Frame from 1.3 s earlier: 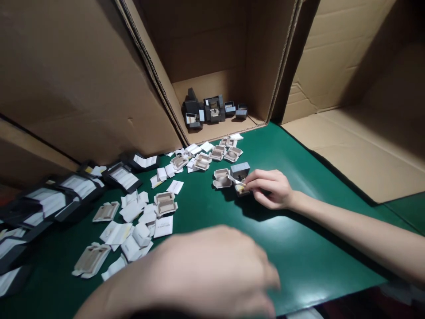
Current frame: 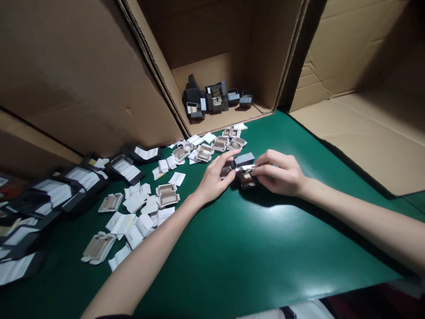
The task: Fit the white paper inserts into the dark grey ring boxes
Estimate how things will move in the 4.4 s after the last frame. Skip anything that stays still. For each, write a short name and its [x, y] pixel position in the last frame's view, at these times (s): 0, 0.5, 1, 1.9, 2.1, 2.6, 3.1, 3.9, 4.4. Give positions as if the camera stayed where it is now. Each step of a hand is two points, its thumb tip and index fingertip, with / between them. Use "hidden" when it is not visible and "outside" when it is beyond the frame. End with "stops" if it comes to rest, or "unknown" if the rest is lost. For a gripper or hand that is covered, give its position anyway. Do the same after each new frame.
dark grey ring box: [246, 171] [244, 168] [239, 177] stops
folded white paper insert: [247, 167] [243, 171] [240, 168] [239, 166] [242, 164] [238, 176] stops
left hand: [234, 172]/[239, 152] [235, 168]/[240, 155] [229, 165]/[234, 157] [228, 162]/[233, 157] [230, 162]/[234, 158] [234, 164]/[237, 160] [235, 165]/[238, 160] [233, 175]/[240, 157] [233, 174]/[239, 156]
right hand: [260, 172]/[256, 176] [259, 176]/[252, 180] [259, 173]/[251, 172] [256, 173]/[252, 176] [259, 171]/[253, 177] [254, 179]/[247, 186] [254, 181]/[244, 188] [251, 181]/[241, 188] [247, 179]/[243, 181]

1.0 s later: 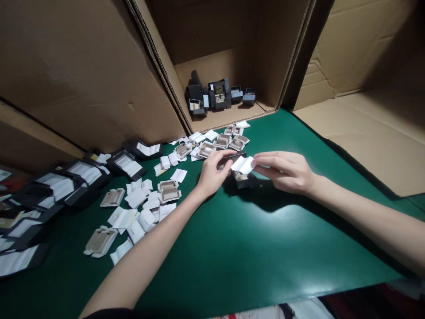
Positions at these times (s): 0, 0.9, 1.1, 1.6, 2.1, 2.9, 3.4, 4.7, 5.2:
folded white paper insert: [243, 165] [242, 163] [245, 161] [241, 173] [241, 173] [240, 172] [240, 172] [237, 171] [236, 171]
left hand: [231, 162]/[236, 155] [231, 159]/[235, 155] [232, 159]/[236, 155] [236, 161]/[239, 157] [237, 162]/[240, 157] [236, 173]/[242, 154] [235, 171]/[242, 154] [232, 168]/[239, 152] [232, 167]/[240, 153]
right hand: [261, 171]/[254, 169] [259, 170]/[254, 174] [262, 169]/[255, 174] [257, 177]/[249, 183] [256, 178]/[246, 185] [253, 178]/[243, 185] [249, 177]/[245, 178] [257, 174]/[244, 177] [258, 177]/[242, 178]

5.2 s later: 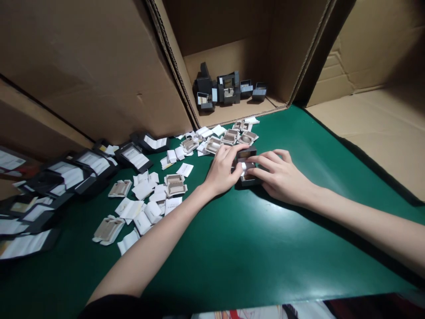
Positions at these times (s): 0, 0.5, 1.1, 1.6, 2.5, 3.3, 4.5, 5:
dark grey ring box: [248, 168] [248, 170] [252, 163] [251, 160] [251, 159] [262, 161] stops
folded white paper insert: [244, 167] [243, 174] [249, 163] [249, 159] [249, 157] hidden hidden hidden
white folded tray insert: hidden hidden [230, 159] [228, 157] [231, 157] [253, 161] stops
left hand: [239, 163]/[248, 149] [240, 159]/[249, 149] [228, 167]/[234, 152] [230, 159]/[232, 144] [238, 154]/[233, 144] [260, 175]/[252, 157] [252, 166]/[245, 149] [253, 171]/[250, 149]
right hand: [266, 175]/[249, 175] [261, 177]/[246, 178] [267, 172]/[250, 170] [270, 164]/[257, 166] [266, 165]/[256, 162] [257, 177]/[259, 166] [261, 163]/[265, 158] [265, 159]/[264, 159]

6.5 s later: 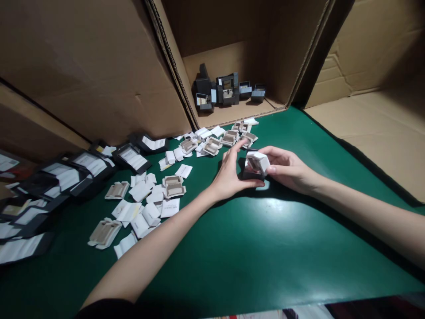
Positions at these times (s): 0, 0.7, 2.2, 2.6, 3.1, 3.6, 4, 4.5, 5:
dark grey ring box: [252, 170] [248, 163] [255, 157] [257, 163] stops
white folded tray insert: [257, 163] [254, 165] [250, 166] [246, 170] [251, 166] [250, 167] [251, 167] [252, 166] [254, 165]
left hand: [265, 186]/[250, 142] [254, 177]/[249, 145] [254, 178]/[251, 149] [252, 177]/[255, 159] [248, 170]/[251, 164] [248, 171]/[250, 166] [249, 173]/[249, 170] [252, 172]/[253, 169] [251, 172]/[251, 176]
right hand: [267, 169]/[258, 158] [263, 172]/[256, 165] [264, 167]/[255, 167] [260, 172]/[256, 170] [260, 169]/[255, 167] [260, 169]/[256, 170] [260, 168]/[261, 171] [259, 168]/[263, 172] [260, 172]/[264, 175]

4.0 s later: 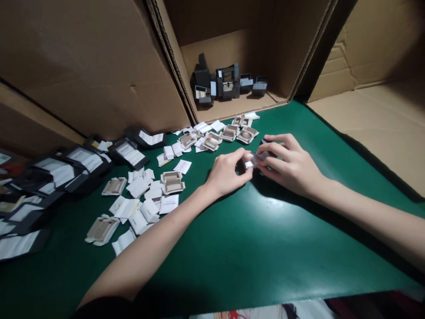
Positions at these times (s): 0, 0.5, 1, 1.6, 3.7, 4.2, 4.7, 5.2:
dark grey ring box: [258, 159] [259, 158] [259, 157] [260, 150] [259, 152] [257, 156] [256, 155] [252, 146]
left hand: [249, 168]/[249, 165] [253, 168]/[254, 164] [252, 167]/[251, 171] [254, 170]/[256, 169] [260, 178]/[254, 171] [260, 182]/[255, 176] [261, 182]/[259, 177] [254, 185]/[253, 179]
right hand: [260, 163]/[262, 167] [259, 164]/[264, 168] [260, 167]/[264, 171] [268, 160]/[262, 165] unknown

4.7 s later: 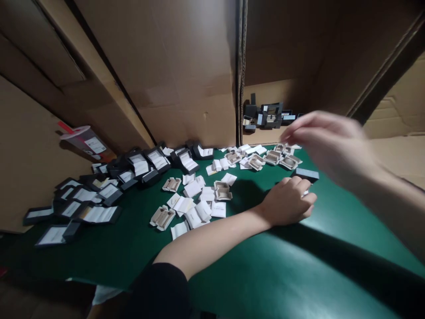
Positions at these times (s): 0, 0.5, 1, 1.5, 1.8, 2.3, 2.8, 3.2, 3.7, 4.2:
dark grey ring box: [305, 178] [299, 170] [299, 170] [297, 174] [301, 177] [294, 188] [290, 190] [298, 190] stops
white folded tray insert: hidden hidden hidden hidden hidden [291, 197] [288, 194] [297, 193] stops
flat white paper card: [246, 163] [246, 164] [277, 163] [328, 162] [331, 167] [326, 173] [306, 179] [305, 178] [301, 181] [300, 183]
left hand: [311, 204]/[306, 200] [300, 206]/[297, 200] [303, 203]/[307, 188] [302, 201]/[302, 195] [311, 197]/[311, 193] [291, 177]/[296, 166] [285, 173]/[290, 168] [287, 173]/[291, 166] [287, 174]/[294, 170] [288, 175]/[294, 170]

